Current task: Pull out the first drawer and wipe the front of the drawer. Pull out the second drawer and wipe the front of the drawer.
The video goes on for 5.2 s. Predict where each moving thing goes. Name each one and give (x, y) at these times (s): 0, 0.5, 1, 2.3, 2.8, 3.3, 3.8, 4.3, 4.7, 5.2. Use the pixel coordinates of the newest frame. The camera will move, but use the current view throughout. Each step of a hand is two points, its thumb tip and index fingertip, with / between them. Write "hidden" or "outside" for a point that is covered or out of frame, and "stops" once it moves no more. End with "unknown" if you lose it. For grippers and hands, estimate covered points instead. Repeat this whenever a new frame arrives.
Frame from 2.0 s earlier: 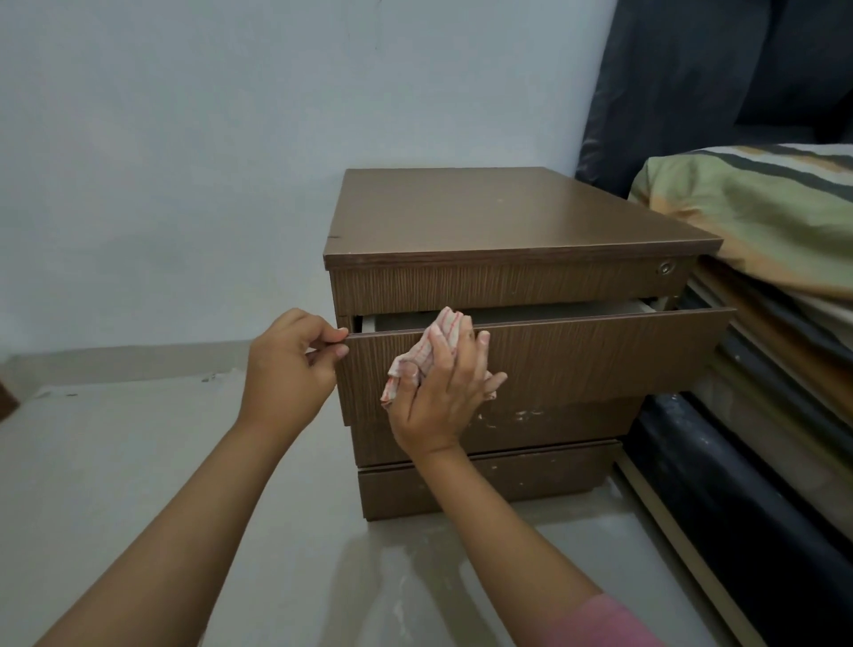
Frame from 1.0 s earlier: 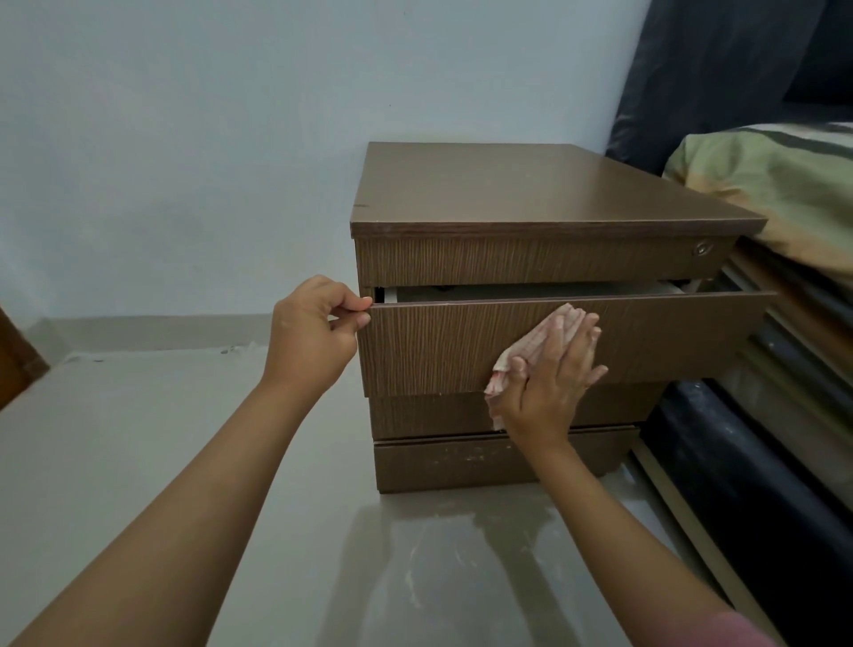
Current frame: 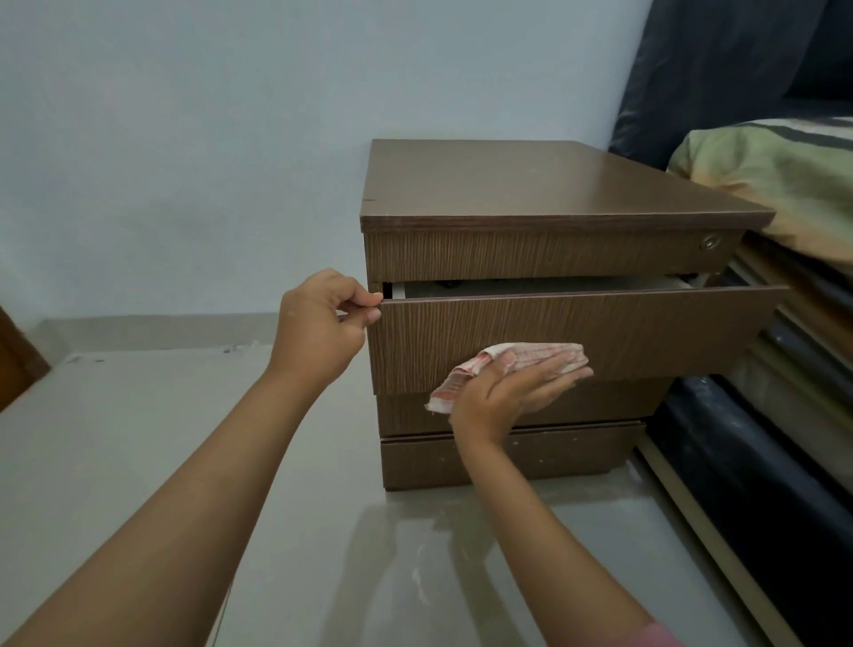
pink and white checked cloth: (504, 367) (409, 338) (493, 368) (567, 324) (563, 329) (566, 341) (464, 403) (440, 394) (487, 392) (521, 392)
brown wooden drawer: (570, 339) (569, 338) (571, 337) (561, 325) (554, 323) stops
brown wooden drawer: (525, 408) (525, 408) (525, 408) (525, 408) (525, 408) (532, 403) (534, 409) (540, 420) stops
left hand: (375, 309)/(377, 300) (376, 309)/(378, 292) (376, 307)/(379, 297) (372, 279)/(374, 268) (389, 324)/(377, 289) (391, 377)/(387, 363) (382, 385)/(385, 374) (382, 396)/(389, 387) (384, 393)/(386, 383) (393, 390)/(387, 384)
right hand: (512, 349)/(568, 350) (400, 327)/(466, 314) (484, 353)/(543, 346) (564, 308)/(625, 297) (569, 309)/(612, 290) (566, 326)/(600, 300) (472, 384)/(503, 361) (432, 384)/(479, 361) (481, 381)/(526, 360) (515, 380)/(557, 360)

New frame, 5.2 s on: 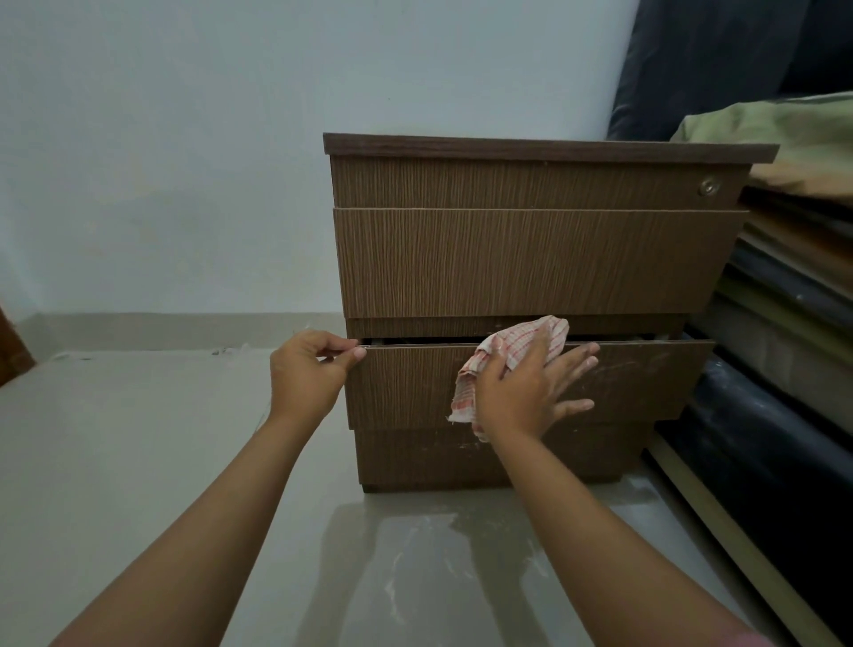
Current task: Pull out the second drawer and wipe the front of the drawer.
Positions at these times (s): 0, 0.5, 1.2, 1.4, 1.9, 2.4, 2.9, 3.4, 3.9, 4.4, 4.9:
pink and white checked cloth: (507, 358) (509, 357) (522, 357) (547, 359) (612, 359) (621, 360) (658, 358) (670, 358) (642, 411) (630, 372) (626, 359)
left hand: (361, 346)/(356, 341) (370, 333)/(359, 343) (346, 349)/(351, 343) stops
right hand: (499, 342)/(547, 322) (499, 343)/(546, 323) (516, 343)/(558, 324) (542, 341)/(583, 325) (610, 344)/(654, 328) (621, 345)/(663, 328) (660, 341)/(700, 324) (680, 341)/(722, 330) (659, 393)/(708, 397) (617, 377)/(686, 360) (618, 343)/(666, 328)

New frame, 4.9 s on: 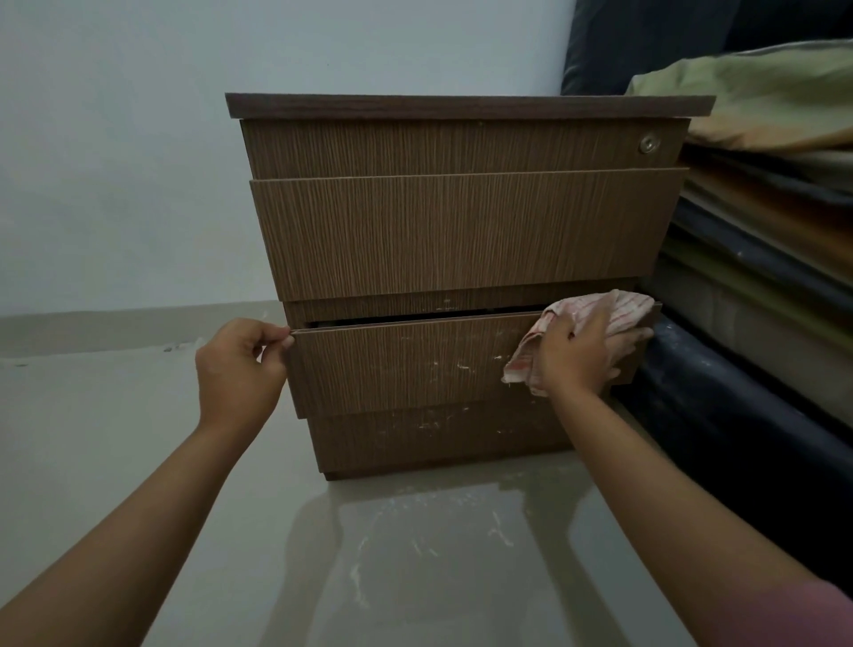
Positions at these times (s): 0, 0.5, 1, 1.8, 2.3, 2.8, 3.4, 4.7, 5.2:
pink and white checked cloth: (577, 327) (622, 330) (600, 354) (599, 353) (535, 325) (553, 333) (607, 326) (502, 374) (496, 346)
right hand: (568, 310)/(615, 293) (623, 306)/(664, 298) (594, 324)/(643, 328) (613, 322)/(659, 337) (512, 311)/(563, 295) (537, 306)/(589, 291) (597, 306)/(649, 289) (474, 364)/(530, 340) (468, 325)/(529, 308)

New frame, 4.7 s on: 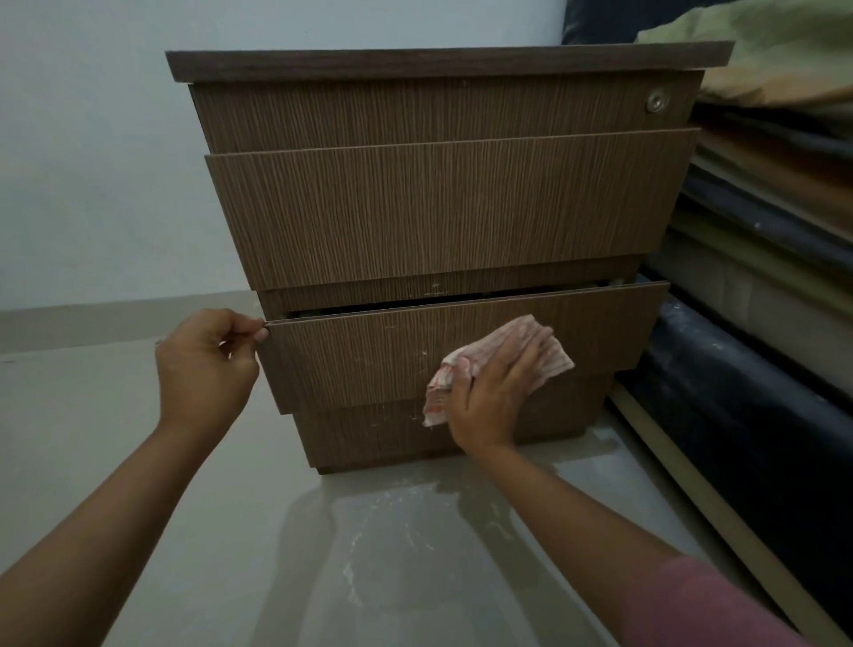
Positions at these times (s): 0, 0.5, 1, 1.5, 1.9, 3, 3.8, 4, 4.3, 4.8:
pink and white checked cloth: (497, 363) (489, 333) (448, 357) (370, 352) (417, 357) (331, 351) (312, 357) (310, 356) (307, 358) (353, 366)
brown wooden drawer: (469, 347) (466, 350) (461, 349) (449, 348) (447, 348) (428, 352) (439, 349) stops
left hand: (256, 330)/(261, 326) (266, 330)/(260, 321) (268, 333)/(267, 310) (262, 335)/(262, 316) (263, 333)/(262, 312) (243, 340)/(241, 323) (255, 334)/(256, 320) stops
right hand: (467, 353)/(528, 325) (459, 312)/(526, 291) (406, 357)/(457, 306) (331, 347)/(395, 306) (382, 350)/(445, 312) (293, 346)/(355, 306) (271, 372)/(286, 320) (272, 370)/(303, 311) (271, 381)/(281, 319) (313, 374)/(351, 320)

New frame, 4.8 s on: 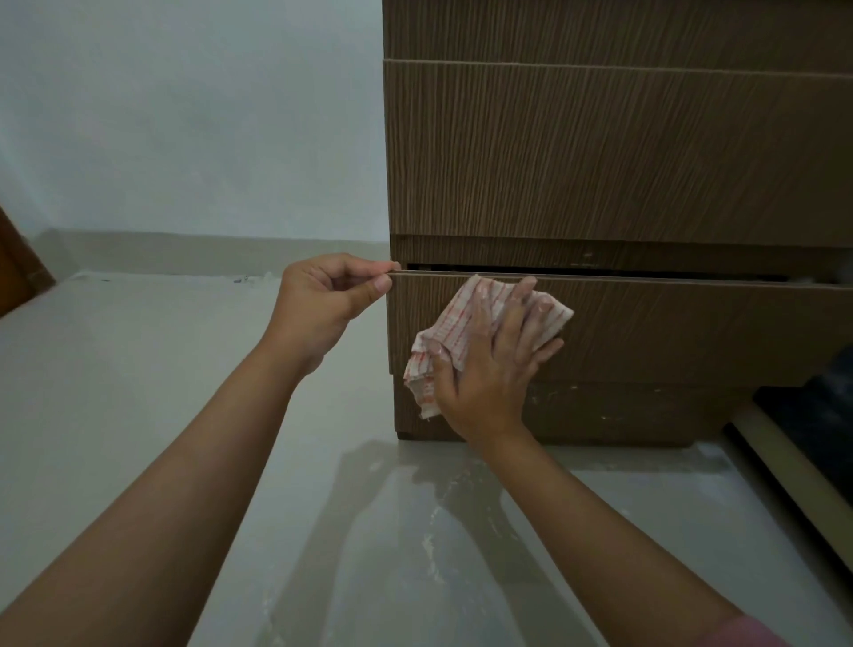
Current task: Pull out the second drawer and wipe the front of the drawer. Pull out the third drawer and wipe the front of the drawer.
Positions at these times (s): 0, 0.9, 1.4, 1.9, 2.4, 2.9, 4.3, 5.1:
pink and white checked cloth: (482, 334) (624, 343) (603, 324) (600, 331) (503, 416) (466, 405) (689, 423) (719, 438)
brown wooden drawer: (616, 330) (625, 322) (614, 315) (606, 315) stops
brown wooden drawer: (566, 414) (566, 414) (566, 414) (566, 414) (575, 407) (588, 431) stops
left hand: (386, 283)/(393, 270) (391, 268)/(399, 261) (390, 270)/(387, 253) (397, 389)/(396, 360) (394, 374)/(399, 364) (391, 397)/(397, 388) stops
right hand: (435, 336)/(489, 282) (580, 343)/(629, 288) (570, 316)/(624, 274) (574, 324)/(632, 277) (504, 404)/(530, 371) (436, 408)/(475, 373) (681, 409)/(722, 382) (745, 410)/(806, 413)

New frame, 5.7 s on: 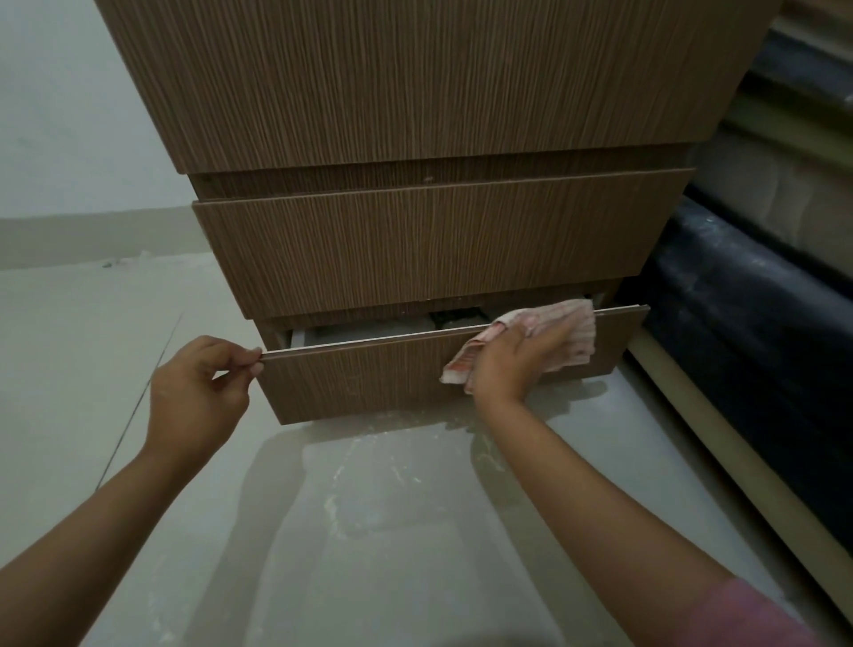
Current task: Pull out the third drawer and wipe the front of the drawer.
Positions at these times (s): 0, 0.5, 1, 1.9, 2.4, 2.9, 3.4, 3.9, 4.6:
pink and white checked cloth: (522, 340) (570, 336) (593, 334) (513, 349) (466, 358) (468, 370) (384, 381) (350, 368) (416, 387)
right hand: (530, 313)/(584, 308) (579, 314)/(618, 298) (618, 318)/(654, 313) unknown

